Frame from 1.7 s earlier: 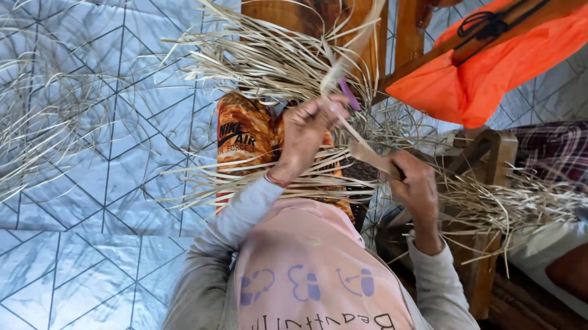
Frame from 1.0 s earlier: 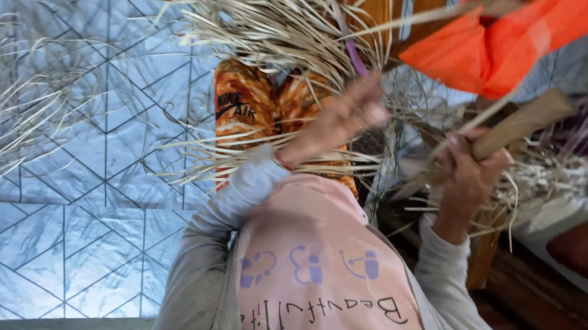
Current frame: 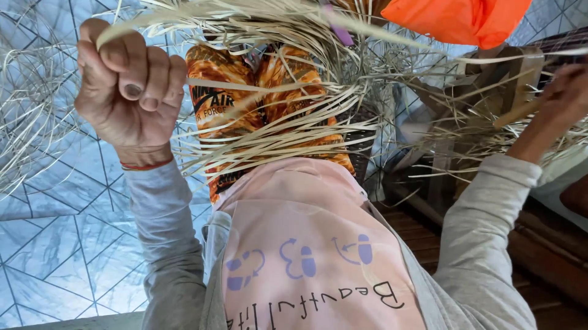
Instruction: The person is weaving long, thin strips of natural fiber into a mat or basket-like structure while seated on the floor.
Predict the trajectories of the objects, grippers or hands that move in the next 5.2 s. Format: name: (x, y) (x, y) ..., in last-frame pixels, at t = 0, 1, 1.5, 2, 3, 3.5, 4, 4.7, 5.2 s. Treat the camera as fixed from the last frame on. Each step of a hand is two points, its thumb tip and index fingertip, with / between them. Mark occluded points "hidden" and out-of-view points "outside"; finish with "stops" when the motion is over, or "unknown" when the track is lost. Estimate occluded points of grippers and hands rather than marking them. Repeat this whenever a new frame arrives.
flat bamboo scraper stick: (533, 106) hidden hidden hidden (358, 111) (438, 109) (378, 95) (368, 88) (336, 102)
long dried fiber strip: hidden hidden (309, 108) (314, 105) (328, 138) (329, 132) (337, 122) (320, 109) (311, 108)
left hand: (88, 51)/(107, 59) (321, 87)/(315, 70) (304, 115)/(298, 108) (299, 106)/(300, 106) (304, 139)/(297, 145) (307, 128)/(302, 134) (324, 116)/(326, 122) (311, 122)/(314, 114) (301, 119)/(297, 116)

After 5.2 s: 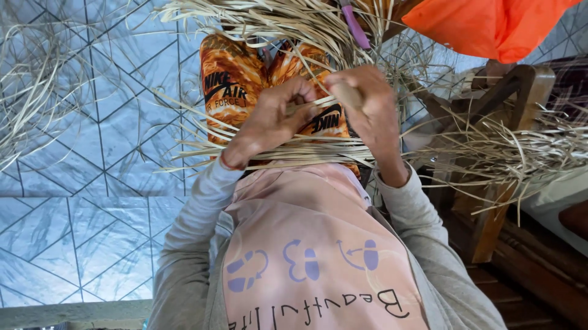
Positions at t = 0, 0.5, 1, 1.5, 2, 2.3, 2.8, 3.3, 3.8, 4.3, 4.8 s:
flat bamboo scraper stick: (349, 96) (311, 63) (329, 38) (343, 48) (311, 70) (303, 48) (343, 29) (406, 21) (331, 117) (308, 33) (400, 24)
long dried fiber strip: (323, 101) (295, 78) (314, 86) (310, 55) (283, 88) (291, 84) (308, 94) (201, 53) (368, 31) (298, 81) (294, 72)
left hand: (312, 112)/(309, 108) (268, 86)/(266, 79) (235, 74)/(238, 71) (188, 52)/(163, 38) (265, 93)/(275, 97) (285, 96)/(291, 94) (274, 142)/(268, 153) (111, 139)/(98, 139) (296, 94)/(294, 100) (284, 82)/(280, 93) (159, 118)/(145, 133)
right hand: (330, 83)/(337, 93) (304, 74)/(315, 84) (344, 40)/(345, 34) (329, 55)/(330, 64) (291, 78)/(290, 86) (279, 60)/(292, 79) (329, 17)/(331, 35) (389, 34)/(398, 58) (297, 72)/(293, 82) (281, 40)/(295, 59) (382, 12)/(378, 35)

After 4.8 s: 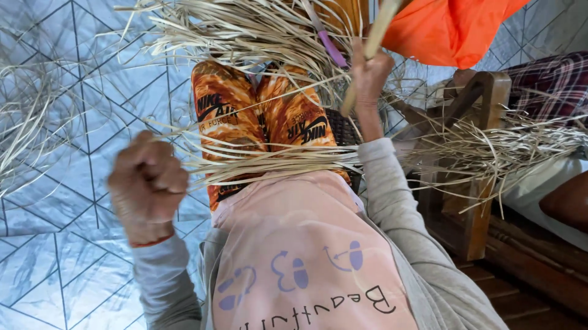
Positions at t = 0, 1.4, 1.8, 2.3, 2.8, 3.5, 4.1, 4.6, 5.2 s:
flat bamboo scraper stick: (370, 50) (357, 49) (315, 67) (334, 47) (406, 49) (320, 69) (407, 58) (291, 91) (363, 51)
long dried fiber strip: (276, 97) (230, 98) (300, 93) (266, 103) (268, 100) (284, 118) (254, 98) (260, 110) (226, 108)
left hand: (151, 147)/(138, 161) outside (294, 100)/(294, 105) (202, 160)/(194, 150) (24, 176)/(32, 188) (269, 115)/(273, 130) (59, 139)/(56, 168) (268, 121)/(274, 126) (72, 164)/(75, 181)
right hand: (353, 40)/(352, 60) (343, 42)/(349, 60) (291, 62)/(307, 89) (319, 35)/(322, 49) (392, 54)/(405, 72) (291, 68)/(300, 74) (393, 46)/(392, 62) (264, 103)/(276, 104) (350, 41)/(354, 56)

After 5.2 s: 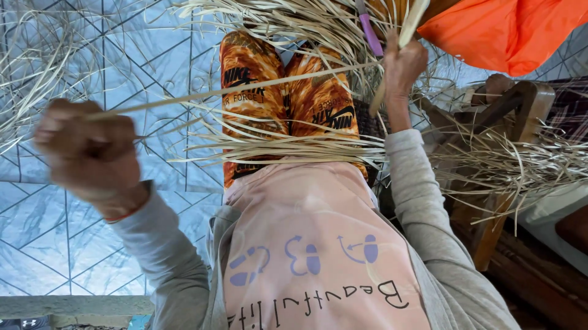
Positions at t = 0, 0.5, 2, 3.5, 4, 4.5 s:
flat bamboo scraper stick: (402, 44) (349, 56) (349, 123) (433, 74) (442, 68) (366, 98)
long dried fiber strip: (257, 85) (317, 84) (301, 87) (230, 94) (264, 95) (311, 96)
left hand: (104, 120)/(106, 138) (324, 88)/(319, 93) (304, 90)/(308, 104) outside unknown
right hand: (390, 32)/(391, 49) (326, 49)/(332, 69) (312, 88)/(303, 86) (425, 66)/(428, 86) (435, 78)/(440, 87) (334, 95)/(322, 91)

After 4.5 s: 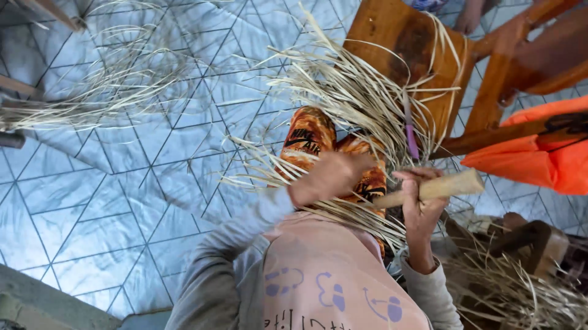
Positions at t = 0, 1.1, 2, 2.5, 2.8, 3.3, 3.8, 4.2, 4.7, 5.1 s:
flat bamboo scraper stick: (429, 189) (447, 157) (450, 172) (424, 165) (493, 175) (424, 152) (438, 153) (403, 156) (433, 121) (491, 129)
long dried fiber strip: (386, 174) (351, 167) (347, 152) (343, 140) (304, 149) (395, 173) (393, 164) (387, 174) (398, 165) (395, 167)
left hand: (361, 165)/(361, 168) (292, 169)/(296, 179) (225, 87)/(236, 93) (256, 107)/(278, 95) unknown
right hand: (404, 179)/(394, 173) (437, 145)/(428, 164) (433, 168)/(435, 180) (431, 149)/(423, 151) (481, 161)/(491, 168) (405, 152)/(399, 163) (419, 150)/(412, 161) (389, 151)/(396, 173) (428, 110)/(428, 122) (492, 103)/(487, 115)

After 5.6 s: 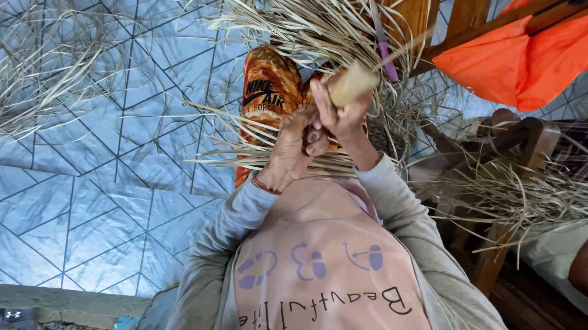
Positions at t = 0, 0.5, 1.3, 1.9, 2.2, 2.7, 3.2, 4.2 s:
flat bamboo scraper stick: (349, 87) (419, 5) (344, 45) (332, 110) (339, 87) (412, 9) (352, 80) (311, 122)
long dried fiber strip: (381, 64) (349, 111) (324, 105) (293, 120) (298, 125) (236, 160) (330, 73) (279, 139)
left hand: (315, 114)/(314, 129) (310, 162)/(307, 175) (307, 132)/(309, 148) (286, 122)/(295, 131) (288, 131)/(295, 145) (225, 185)/(230, 197) (291, 159)/(290, 161) (262, 128)/(281, 130)
right hand: (317, 81)/(325, 91) outside/(415, 19) (323, 39)/(336, 67) (294, 109)/(291, 98) (309, 81)/(314, 98) outside (321, 86)/(319, 92) (278, 148)/(278, 145)

